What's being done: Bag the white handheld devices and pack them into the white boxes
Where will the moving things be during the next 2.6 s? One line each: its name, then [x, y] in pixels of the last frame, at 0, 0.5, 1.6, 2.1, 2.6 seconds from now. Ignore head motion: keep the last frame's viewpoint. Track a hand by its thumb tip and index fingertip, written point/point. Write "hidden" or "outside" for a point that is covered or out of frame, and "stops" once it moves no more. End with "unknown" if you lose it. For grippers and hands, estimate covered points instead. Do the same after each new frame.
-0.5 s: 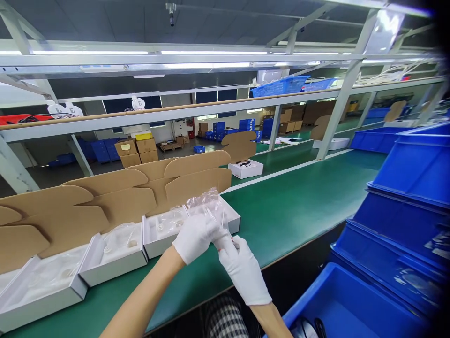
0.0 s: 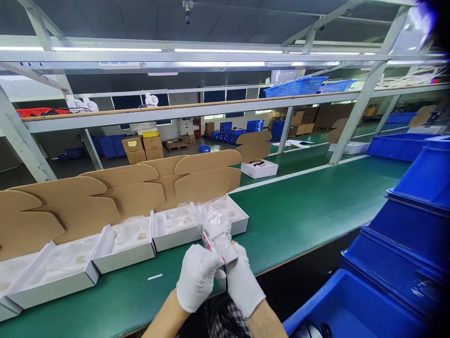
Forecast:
white handheld device with red pads and black cord: [222, 244] [223, 244] [239, 244] [221, 199] [218, 204]
clear plastic bag: [216, 228] [221, 238] [237, 240] [219, 198] [218, 206]
left hand: [213, 259]/[219, 262] [231, 280]/[235, 284] [241, 247]/[228, 220] [244, 235]/[250, 237] [209, 215]/[216, 223]
right hand: [231, 238]/[218, 245] [221, 243]/[220, 226] [227, 259]/[225, 221] [224, 205]/[215, 196] [226, 206]/[216, 201]

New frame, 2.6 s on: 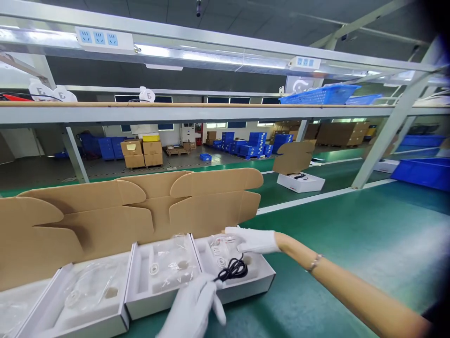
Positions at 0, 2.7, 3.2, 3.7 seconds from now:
right hand: [237, 249]/[222, 237] outside unknown

